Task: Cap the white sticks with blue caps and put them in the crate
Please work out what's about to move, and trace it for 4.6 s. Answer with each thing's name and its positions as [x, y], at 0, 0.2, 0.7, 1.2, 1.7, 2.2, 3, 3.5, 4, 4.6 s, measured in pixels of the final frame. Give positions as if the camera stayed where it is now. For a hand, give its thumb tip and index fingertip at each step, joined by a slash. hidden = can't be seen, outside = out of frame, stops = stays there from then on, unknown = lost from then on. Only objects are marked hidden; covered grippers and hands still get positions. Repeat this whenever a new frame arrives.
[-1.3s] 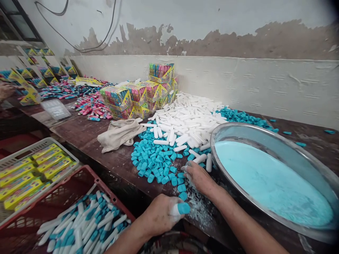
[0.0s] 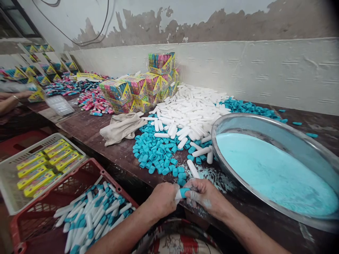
white stick with blue cap: [181, 194] [168, 203] hidden hidden hidden hidden hidden hidden hidden hidden
white stick: [193, 169] [193, 169] [193, 169] [200, 178] [317, 195] [265, 169] [234, 154] [245, 157] [260, 162] [270, 164]
left hand: [175, 197]/[176, 198] [170, 208]/[166, 209] [121, 190]/[121, 182] [199, 178]/[200, 181] [209, 185]/[209, 178] [217, 171]/[215, 169] [238, 165]/[232, 168] [239, 165]/[232, 168] [249, 168]/[249, 158] [255, 163]/[271, 164]
right hand: [185, 194]/[186, 196] [174, 208]/[172, 205] [198, 173]/[197, 171] [205, 181]/[199, 178] [292, 195]/[278, 189] [243, 160]/[244, 167] [235, 161]/[230, 162] [243, 168]/[241, 173] [259, 165]/[254, 164] [277, 180]/[275, 180]

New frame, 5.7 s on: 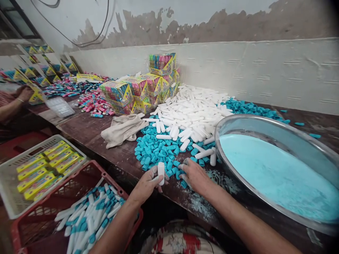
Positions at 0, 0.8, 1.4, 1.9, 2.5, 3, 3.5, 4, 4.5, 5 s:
white stick: [161, 174] [178, 182] [186, 193] [187, 194] [190, 194] [161, 183] [159, 184] [164, 185] stops
blue cap: hidden hidden [197, 190] [198, 192] [197, 193] [168, 177] stops
white stick: [204, 153] [204, 153] [204, 153] [204, 153] [204, 153] [204, 153] [204, 153] [204, 153] [204, 153] [185, 171]
left hand: [166, 175]/[168, 175] [182, 186]/[183, 185] [186, 199]/[184, 202] [195, 207]/[183, 200] [194, 202]/[185, 196] [169, 186]/[162, 188] [169, 186]/[162, 189] [173, 188]/[167, 190] [172, 186]/[166, 188] [172, 186]/[167, 188]
right hand: [182, 175]/[179, 170] [191, 182]/[181, 176] [200, 189]/[194, 189] [199, 191]/[200, 194] [199, 195]/[201, 196] [198, 166]/[192, 166] [195, 162]/[190, 163] [189, 166]/[186, 169] [183, 169]/[180, 167] [192, 163]/[185, 157]

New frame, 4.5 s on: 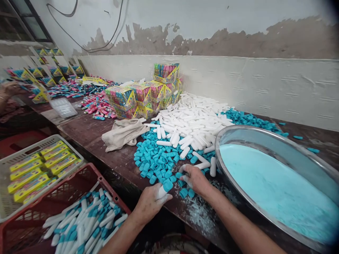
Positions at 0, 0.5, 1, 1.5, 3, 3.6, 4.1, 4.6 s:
white stick: [161, 192] [162, 193] [160, 192] [160, 191] [168, 190] [174, 200] [160, 208] hidden
blue cap: [168, 186] [168, 187] [167, 185] [167, 184] [175, 183] [185, 198] [170, 203] hidden
white stick: [202, 166] [185, 180] [185, 186] stops
left hand: [171, 196]/[164, 198] [171, 196]/[165, 198] [170, 194]/[164, 196] [170, 194]/[165, 196] [179, 195]/[178, 194] [178, 206]/[174, 203] [164, 210]/[158, 210] [129, 194]/[129, 185]
right hand: [182, 179]/[179, 176] [192, 172]/[184, 165] [187, 172]/[182, 173] [179, 158]/[173, 153] [185, 190]/[184, 191] [188, 197]/[191, 199] [183, 201]/[182, 197] [197, 185]/[194, 189]

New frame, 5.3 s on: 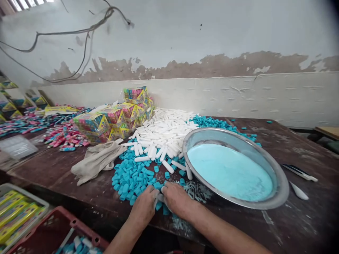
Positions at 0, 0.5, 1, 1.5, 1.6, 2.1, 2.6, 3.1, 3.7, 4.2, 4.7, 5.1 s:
white stick: [160, 196] [157, 196] [210, 172] [202, 164] [200, 162] [204, 163] [209, 165] [213, 166] [225, 170] [222, 174] [156, 179] [142, 205]
left hand: [155, 196]/[159, 198] [155, 203]/[159, 201] [164, 199]/[163, 191] [160, 200]/[160, 192] [160, 200]/[161, 192] [160, 199]/[161, 193] [161, 200]/[161, 194] [175, 191]/[178, 183] [228, 171]/[232, 168] [222, 173]/[227, 172] [159, 177]/[159, 174] [143, 200]/[145, 199]
right hand: [167, 194]/[166, 195] [165, 199]/[163, 198] [217, 178]/[213, 181] unknown

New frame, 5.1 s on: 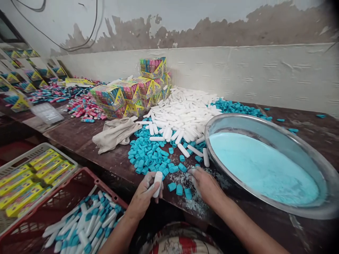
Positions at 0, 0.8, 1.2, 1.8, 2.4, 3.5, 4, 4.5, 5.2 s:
white stick: [157, 183] [177, 194] [180, 197] [188, 200] hidden hidden hidden hidden hidden
blue cap: hidden [190, 191] [191, 195] [194, 199] hidden hidden hidden hidden hidden
white stick: [183, 150] [183, 150] [183, 150] [183, 150] [183, 150] [181, 172] [246, 177] [231, 167] [218, 158]
left hand: [160, 180]/[161, 179] [179, 196]/[181, 198] [192, 210]/[181, 204] [192, 209]/[185, 212] [101, 219]/[101, 205] [180, 181]/[185, 172] [190, 190]/[192, 180] [170, 183]/[171, 173] [170, 183]/[170, 174]
right hand: [190, 176]/[187, 175] [193, 193]/[191, 195] [196, 199]/[187, 191] [203, 203]/[194, 197] [205, 184]/[198, 173] [188, 174]/[184, 176] [262, 183]/[252, 184] [230, 160]/[230, 166] [230, 164]/[225, 166]

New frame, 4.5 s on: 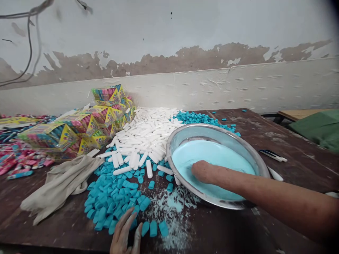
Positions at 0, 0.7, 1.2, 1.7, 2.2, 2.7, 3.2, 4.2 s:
white stick: [196, 178] [187, 169] [194, 170] [202, 171] [208, 168] [201, 167] [140, 184] [125, 234]
left hand: [138, 226]/[138, 212] [138, 226]/[137, 213] [136, 225]/[136, 213] [164, 204]/[168, 191] [206, 171]/[208, 172] [203, 171]/[205, 170] [145, 188]/[147, 186] [128, 238]/[132, 238]
right hand: [193, 171]/[194, 178] [194, 175]/[191, 179] [201, 174]/[202, 179] [206, 175]/[203, 175] [227, 172]/[213, 156] [224, 178]/[206, 163] [221, 209]/[211, 198] [155, 233]/[152, 223]

